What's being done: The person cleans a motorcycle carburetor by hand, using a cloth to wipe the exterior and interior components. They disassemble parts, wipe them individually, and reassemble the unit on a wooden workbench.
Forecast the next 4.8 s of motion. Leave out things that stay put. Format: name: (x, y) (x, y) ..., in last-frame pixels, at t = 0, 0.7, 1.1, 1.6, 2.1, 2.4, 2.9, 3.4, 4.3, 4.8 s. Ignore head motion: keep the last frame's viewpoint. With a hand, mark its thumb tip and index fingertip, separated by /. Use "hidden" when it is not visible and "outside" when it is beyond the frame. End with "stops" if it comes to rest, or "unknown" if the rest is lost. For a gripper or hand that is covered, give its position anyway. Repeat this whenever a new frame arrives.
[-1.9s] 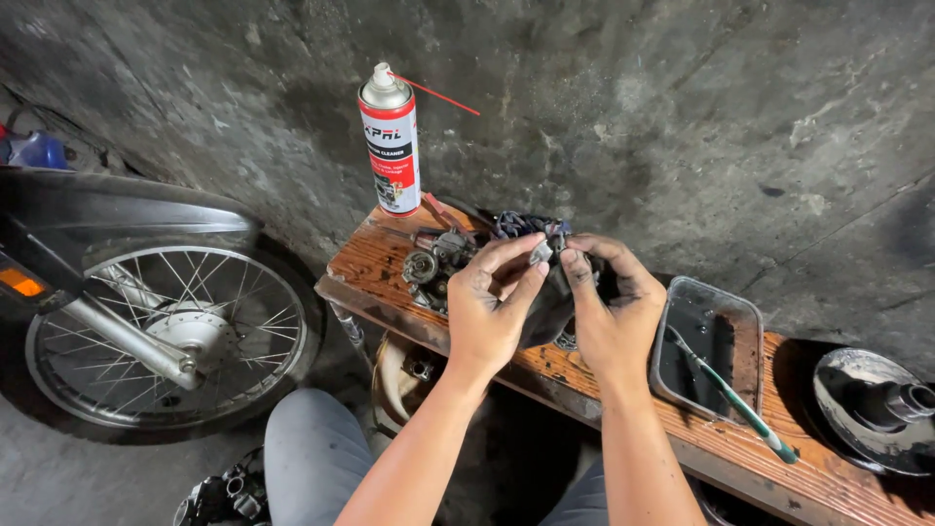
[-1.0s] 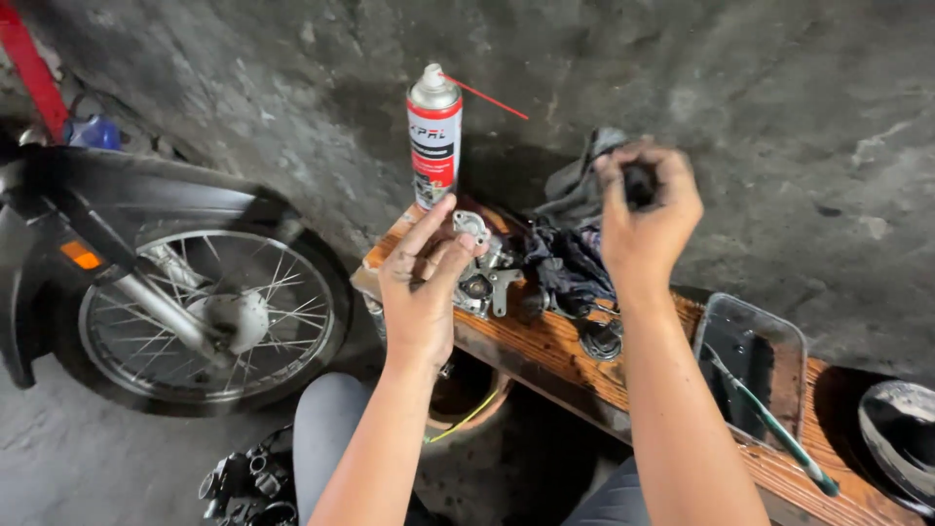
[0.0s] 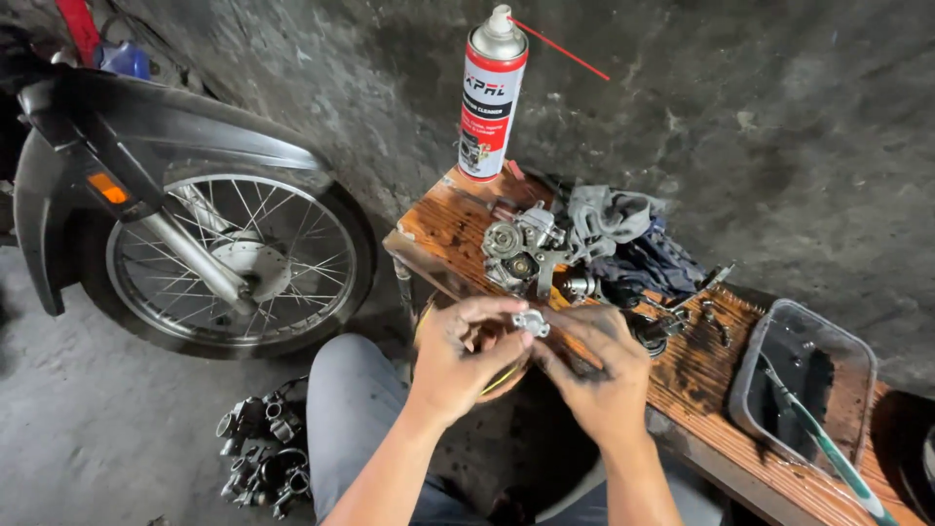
small silver metal cover: (532, 321) (557, 309) (559, 305) (557, 308) (551, 317) (556, 308) (546, 286) (544, 286) (541, 283) hidden
silver carburetor body: (523, 250) (523, 250) (531, 252) (540, 259) (538, 266) (536, 262) (536, 254) stops
left hand: (525, 344)/(525, 310) (522, 317)/(475, 211) (525, 308)/(509, 220) (524, 306)/(518, 232) (520, 306)/(516, 245) (544, 318)/(514, 241) (544, 302)/(513, 239) (543, 305)/(513, 237) stops
right hand: (534, 349)/(549, 316) (545, 329)/(566, 301) (540, 316)/(571, 301) (542, 313)/(572, 315) (536, 325)/(563, 330) (552, 325)/(576, 308) (544, 296)/(556, 279) (541, 292)/(548, 277) (546, 285)/(547, 277) (551, 293)/(546, 277)

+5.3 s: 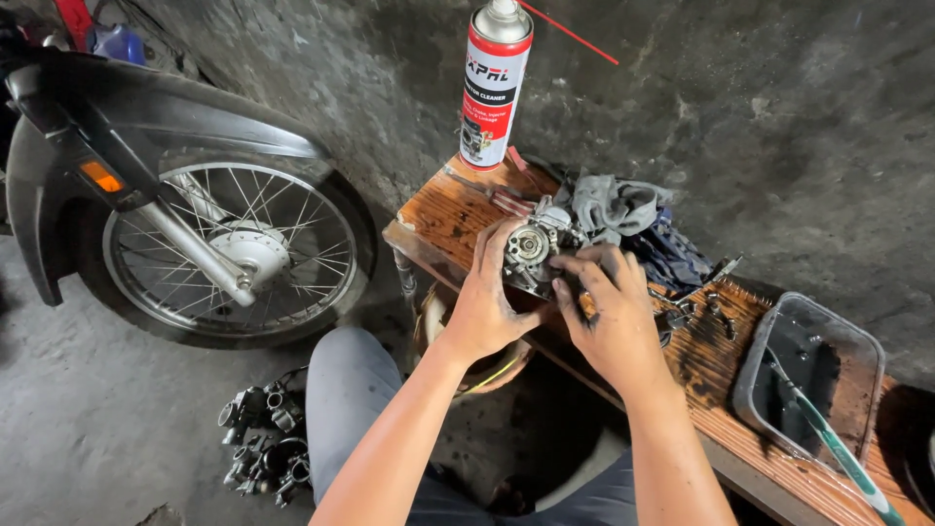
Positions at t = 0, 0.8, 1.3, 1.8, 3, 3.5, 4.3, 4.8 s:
left hand: (546, 306)/(523, 217) (542, 282)/(538, 242) (537, 282)/(548, 260) (540, 275)/(546, 262) (533, 279)/(524, 250) (527, 274)/(522, 248) (544, 288)/(536, 258) (537, 299)/(537, 268)
right hand: (556, 279)/(551, 264) (550, 289)/(579, 258) (556, 291)/(583, 258) (561, 292)/(584, 257) (554, 281)/(580, 263) (549, 282)/(553, 269) (552, 305)/(591, 277) (562, 331)/(562, 294)

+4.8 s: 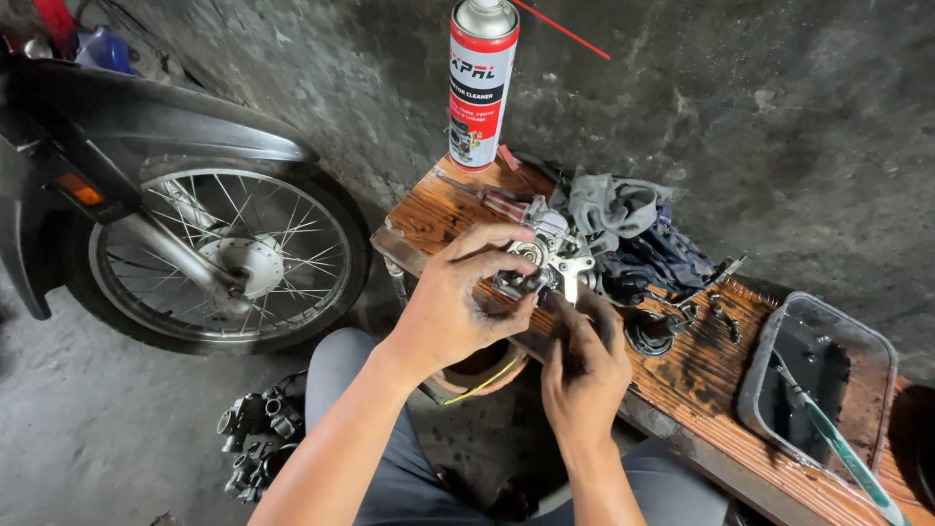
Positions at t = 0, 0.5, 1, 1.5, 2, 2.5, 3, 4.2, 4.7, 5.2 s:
small silver metal cover: hidden hidden hidden hidden hidden hidden hidden hidden (585, 281) (563, 281)
left hand: (530, 307)/(529, 275) (531, 309)/(530, 278) (531, 310)/(530, 277) (543, 299)/(538, 269) (546, 287)/(546, 263) (542, 294)/(542, 264) (542, 289)/(539, 267) (539, 296)/(527, 271) (550, 302)/(560, 250) (552, 310)/(556, 263)
right hand: (559, 337)/(558, 298) (556, 337)/(561, 289) (555, 335)/(559, 285) (570, 300)/(587, 276) (559, 300)/(577, 278) (559, 300)/(579, 277) (559, 302)/(580, 280) (558, 296)/(580, 265) (574, 286)/(594, 285) (577, 282)/(575, 276)

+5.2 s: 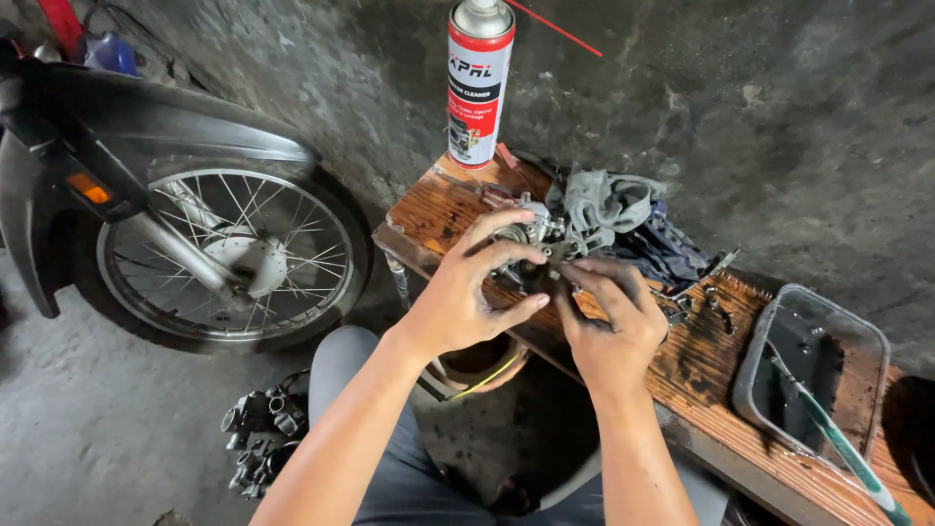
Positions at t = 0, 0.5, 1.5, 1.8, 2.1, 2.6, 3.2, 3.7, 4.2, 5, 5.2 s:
small silver metal cover: (555, 273) (548, 278) hidden hidden hidden (523, 270) (541, 281) stops
silver carburetor body: (526, 243) (524, 239) (519, 250) (517, 250) (518, 249) (516, 242) (532, 260) stops
left hand: (544, 301)/(547, 254) (541, 294)/(541, 272) (512, 297)/(526, 216) (511, 296)/(525, 219) (514, 292)/(527, 221) (536, 291)/(503, 206) (541, 296)/(522, 245) (537, 294)/(520, 262) (536, 294)/(519, 259) (541, 297)/(521, 256) (543, 299)/(522, 261)
right hand: (569, 275)/(567, 267) (557, 289)/(563, 258) (537, 278)/(541, 258) (538, 274)/(537, 255) (540, 282)/(542, 265) (538, 279)/(537, 265) (544, 296)/(571, 280) (546, 301)/(576, 280) (548, 301)/(551, 296) (548, 300)/(570, 291) (548, 303)/(570, 293)

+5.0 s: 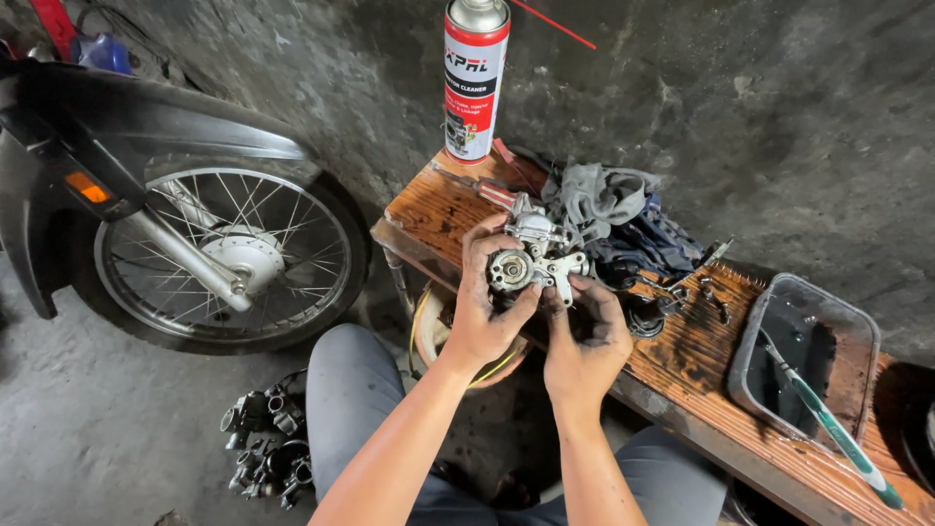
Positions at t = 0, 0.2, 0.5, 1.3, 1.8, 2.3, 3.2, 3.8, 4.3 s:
gray cloth: (602, 197) (602, 197) (602, 197) (602, 197) (602, 197) (602, 197) (610, 140) (588, 175) (588, 175)
small silver metal cover: (541, 276) (541, 278) (554, 281) (608, 253) (574, 242) (560, 245) (439, 223) (547, 250) (548, 256)
silver carburetor body: (532, 256) (534, 256) (540, 256) (583, 214) (557, 221) (546, 223) (448, 200) (542, 228) (542, 229)
left hand: (540, 287)/(521, 246) (543, 289)/(521, 252) (557, 293)/(531, 257) (597, 270)/(576, 214) (573, 257)/(551, 223) (561, 254)/(538, 227) (450, 225)/(418, 183) (543, 264)/(528, 227) (541, 265)/(528, 224)
right hand: (548, 290)/(569, 282) (547, 294)/(569, 283) (557, 297)/(581, 285) (603, 280)/(635, 252) (569, 254)/(592, 252) (558, 255)/(578, 255) (641, 159)/(661, 134) (643, 389)/(642, 372) (678, 345)/(694, 327)

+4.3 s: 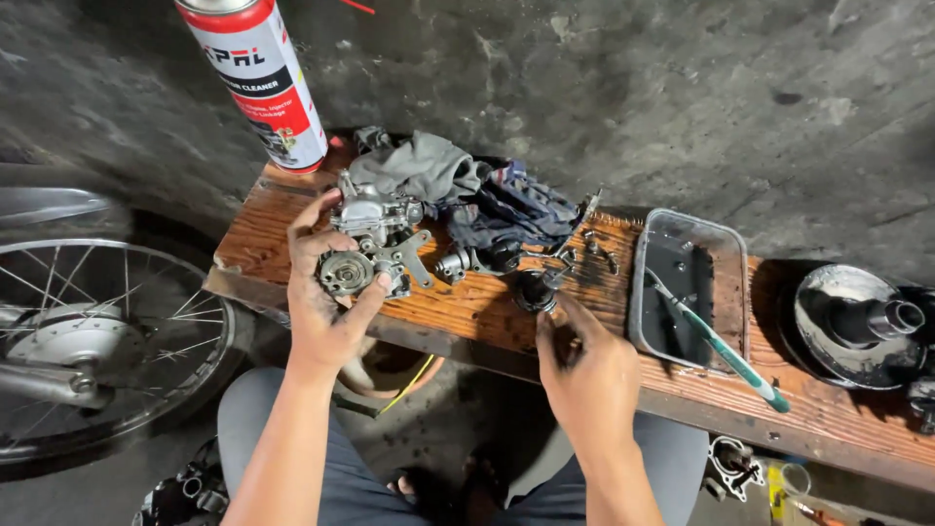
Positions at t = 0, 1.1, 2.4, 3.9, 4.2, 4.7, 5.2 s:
right hand: (548, 322)/(560, 299) (582, 277)/(591, 260) (568, 261)/(574, 254) (576, 384)/(575, 357) (567, 374)/(567, 352) (645, 269)/(643, 258) (620, 242)/(641, 241)

